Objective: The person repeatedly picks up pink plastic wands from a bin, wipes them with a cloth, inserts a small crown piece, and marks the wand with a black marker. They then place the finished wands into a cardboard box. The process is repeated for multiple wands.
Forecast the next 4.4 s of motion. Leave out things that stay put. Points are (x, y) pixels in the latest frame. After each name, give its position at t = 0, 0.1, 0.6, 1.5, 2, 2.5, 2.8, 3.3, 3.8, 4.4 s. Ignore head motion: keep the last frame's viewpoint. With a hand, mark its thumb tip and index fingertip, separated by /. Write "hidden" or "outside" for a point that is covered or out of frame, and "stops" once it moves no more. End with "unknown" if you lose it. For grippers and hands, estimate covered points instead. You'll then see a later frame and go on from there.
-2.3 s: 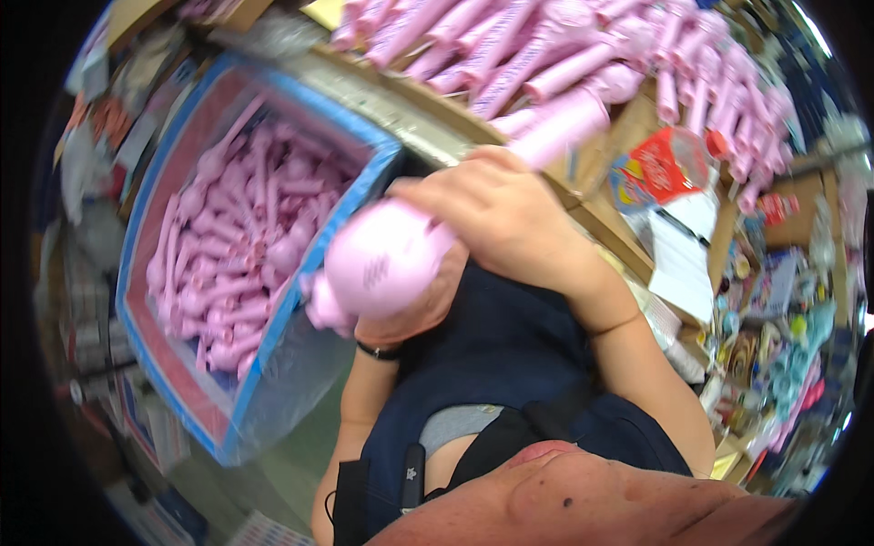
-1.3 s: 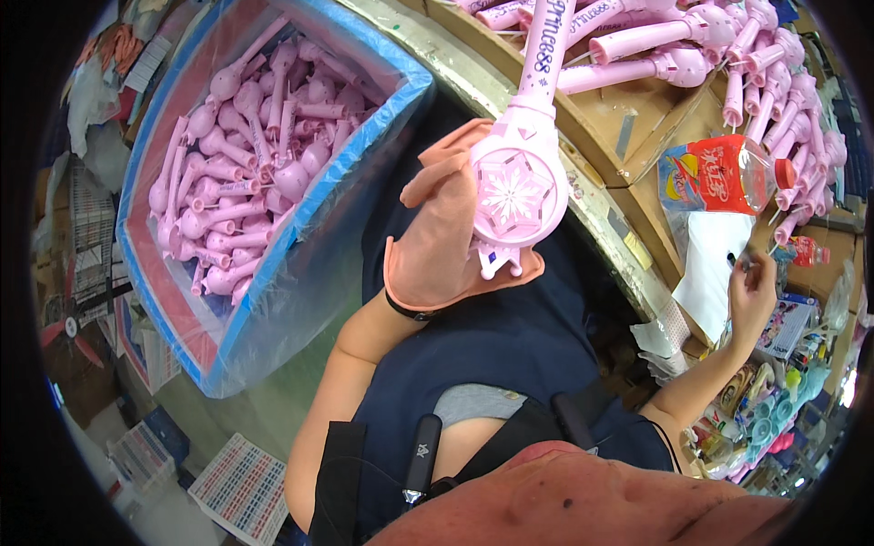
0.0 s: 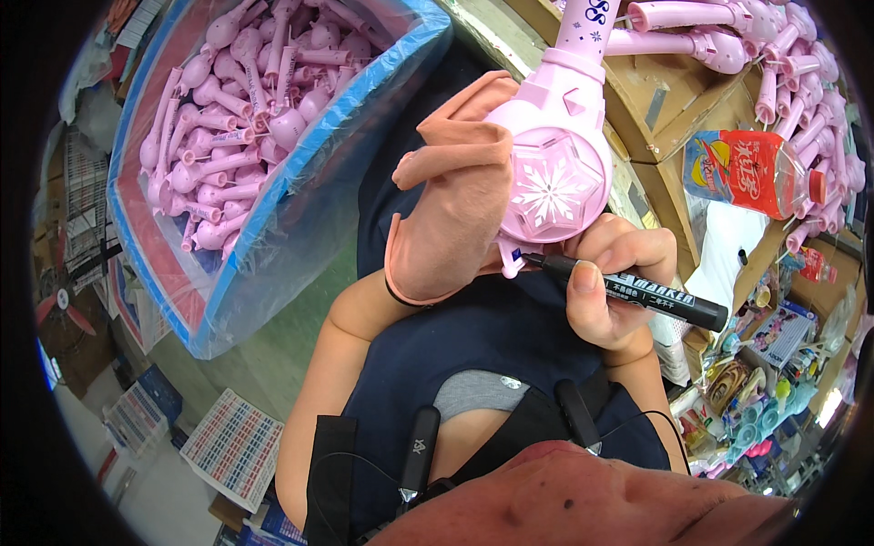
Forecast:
pink plastic wand: (564, 98) (566, 100) (565, 100) (564, 99) (560, 100) (548, 91) (593, 129) (589, 123) (594, 118) (546, 132)
peach cloth: (448, 198) (450, 198) (448, 200) (445, 200) (444, 199) (444, 192) (451, 216) (463, 226) (443, 231) (441, 244)
black marker: (628, 289) (633, 286) (634, 283) (628, 289) (631, 284) (674, 300) (675, 121) (639, 123) (664, 115) (833, 161)
left hand: (529, 167)/(502, 117) (531, 169)/(503, 115) (538, 173)/(506, 110) (535, 177)/(507, 105) (547, 192)/(509, 103) (536, 198)/(516, 132) (546, 246)/(547, 170) (541, 250)/(556, 213) (559, 261)/(534, 148) (440, 157)/(484, 127)
right hand: (551, 272)/(605, 253) (552, 271)/(609, 252) (552, 275)/(609, 256) (550, 272)/(606, 257) (555, 273)/(605, 262) (665, 242)/(692, 197) (623, 84)/(661, 59) (597, 72)/(637, 72) (614, 61)/(628, 43) (779, 74)/(757, 24)

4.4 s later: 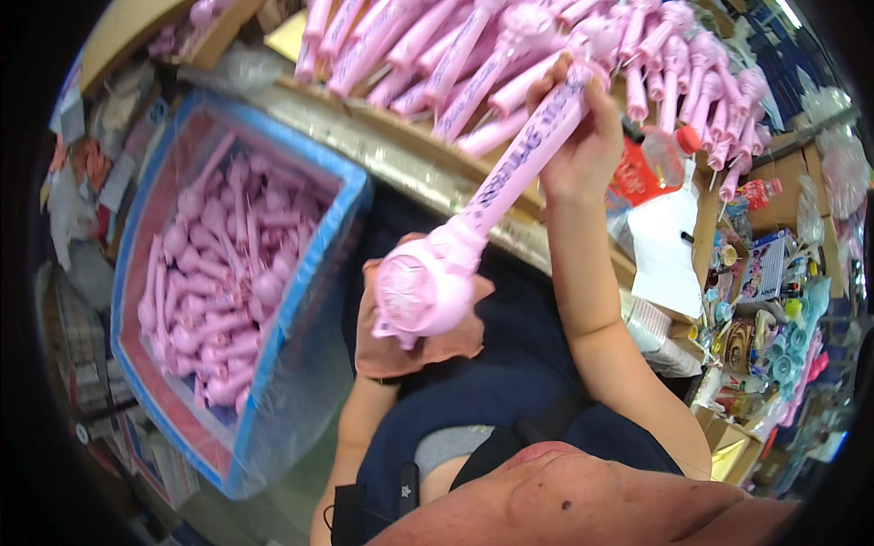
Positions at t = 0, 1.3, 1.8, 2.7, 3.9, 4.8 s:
pink plastic wand: (468, 232) outside stops
peach cloth: (410, 344) (260, 330) (337, 192) hidden hidden hidden
black marker: (628, 127) (355, 16) (551, 229) (684, 278) (571, 248) (608, 306)
black marker cap: (687, 238) (687, 238) (687, 238) (670, 252) hidden hidden
left hand: (387, 281)/(412, 249) (246, 309)/(243, 305) (295, 196)/(285, 183) (363, 357)/(333, 280) (254, 531)/(206, 511) (231, 534)/(191, 529)
right hand: (593, 88)/(564, 60) (351, 22)/outside (518, 215)/(536, 198) (658, 264)/(682, 254) (544, 237)/(546, 248) (590, 280)/(588, 286)

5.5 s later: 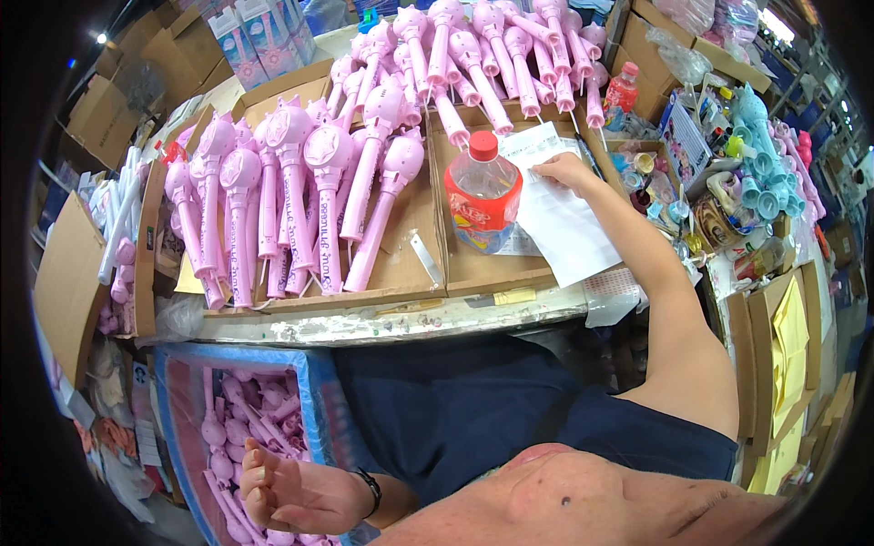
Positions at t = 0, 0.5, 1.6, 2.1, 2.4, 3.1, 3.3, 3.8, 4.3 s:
white paper sheet: (563, 221) (563, 221) (560, 222) (662, 179) (848, 293) (791, 352) stops
large bottle with red label: (482, 195) (482, 195) (482, 195) (482, 195) (482, 195) (482, 195) (493, 191) (767, 253) (762, 253)
left hand: (278, 517)/(245, 490) (298, 494)/(288, 468) (330, 413)/(331, 404) (416, 300)/(415, 291) (446, 273)/(444, 258) (434, 312)/(431, 300) (401, 312)/(395, 300) (359, 217)/(349, 192) (366, 213)/(353, 191)
right hand: (534, 167)/(542, 177) (540, 173)/(549, 180) (547, 232)/(562, 174) (724, 226)/(755, 205) (842, 336)/(855, 358) (510, 221)/(562, 139) (479, 217)/(552, 140) (754, 238)/(802, 274) (744, 241)/(783, 272)

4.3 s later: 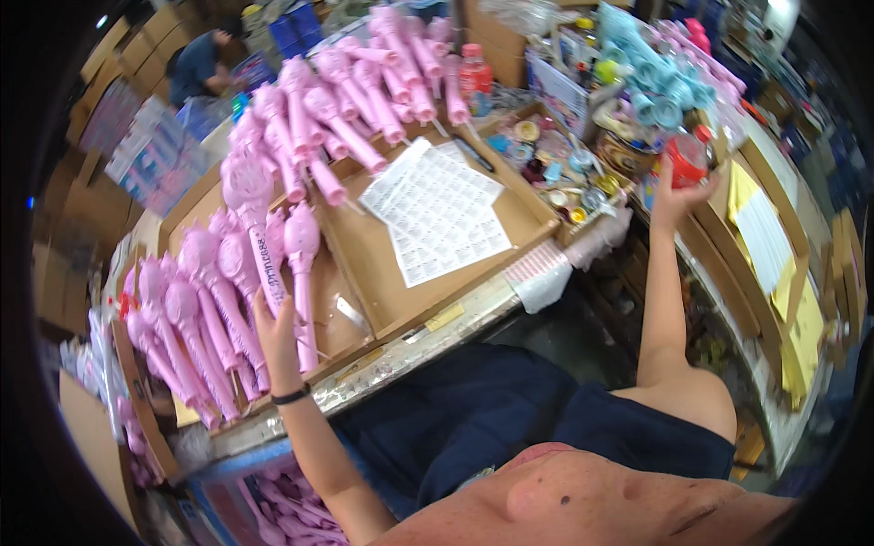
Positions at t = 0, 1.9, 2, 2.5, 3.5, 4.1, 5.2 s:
pink plastic wand: (259, 239) (380, 434) (372, 437) (347, 430) (441, 53) (413, 49) (413, 49)
sheet of label stickers: (430, 194) (430, 194) (430, 194) (430, 194) (430, 194) (435, 203) (457, 235)
left hand: (289, 300)/(272, 283) (339, 433)/(374, 391) (338, 436)/(360, 390) (347, 414)/(296, 415) (344, 415)/(345, 408) (353, 316)/(341, 309) (392, 231)/(386, 222)
right hand: (659, 158)/(715, 168) (328, 375)/(294, 304) (343, 401)/(298, 338) (347, 401)/(326, 354) (422, 45)/(441, 37) (405, 174)/(396, 168) (413, 207)/(401, 196)

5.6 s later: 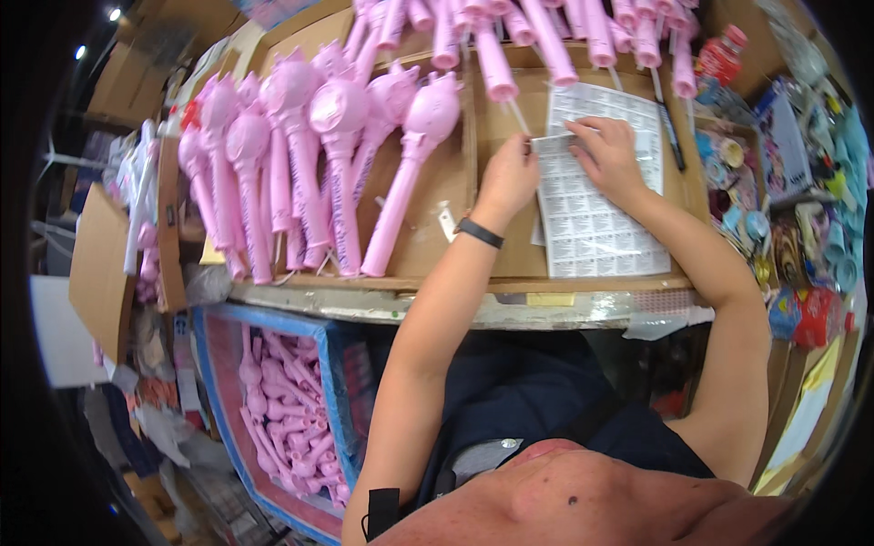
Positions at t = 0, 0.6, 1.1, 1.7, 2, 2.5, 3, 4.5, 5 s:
pink plastic wand: (340, 161) (342, 166) (339, 218) (473, 329) (477, 329) (478, 333) (473, 338) stops
thin metal scraper blade: (509, 298) (509, 298) (537, 323) (488, 312) (526, 286) (508, 263) (512, 314) (508, 306) (476, 293)
left hand: (532, 153)/(529, 142) (348, 150)/(317, 135) (357, 248)/(341, 205) (487, 351)/(455, 297) (492, 353)/(460, 301) (493, 352)/(458, 303) (489, 355)/(459, 303) (489, 359)/(439, 303) (493, 358)/(437, 303)
right hand: (576, 147)/(571, 127) (540, 340)/(531, 316) (566, 327)/(555, 318) (497, 310)/(501, 307) (506, 285)/(508, 280) (515, 278)/(521, 271) (492, 303)/(498, 301) (492, 300)/(498, 298) (493, 283)/(501, 277)

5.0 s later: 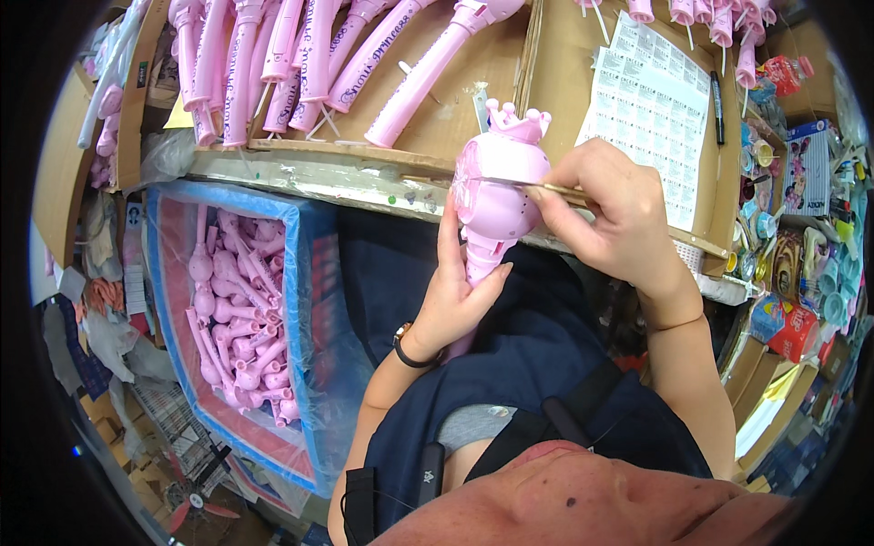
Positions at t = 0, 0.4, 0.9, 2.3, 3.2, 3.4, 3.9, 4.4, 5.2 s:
pink plastic wand: (485, 250) (455, 243) (471, 239) (474, 245) (472, 242) (457, 238) (445, 249) (404, 237) (411, 234)
thin metal scraper blade: (526, 184) (570, 225) hidden (522, 195) (550, 154) (586, 223) (559, 216) stops
left hand: (502, 274)/(448, 196) (460, 266)/(459, 196) (493, 265)/(458, 189) (492, 269)/(452, 190) (490, 268)/(455, 191) (478, 265)/(438, 190) (466, 263)/(422, 200) (433, 248)/(393, 199) (439, 246)/(399, 197)
right hand: (552, 177)/(565, 172) (587, 225)/(593, 215) (510, 198)/(533, 157) (541, 207)/(551, 204) (568, 178)/(579, 177) (572, 230)/(581, 229) (574, 155)/(572, 125) (616, 70)/(618, 52) (653, 55)/(646, 45)

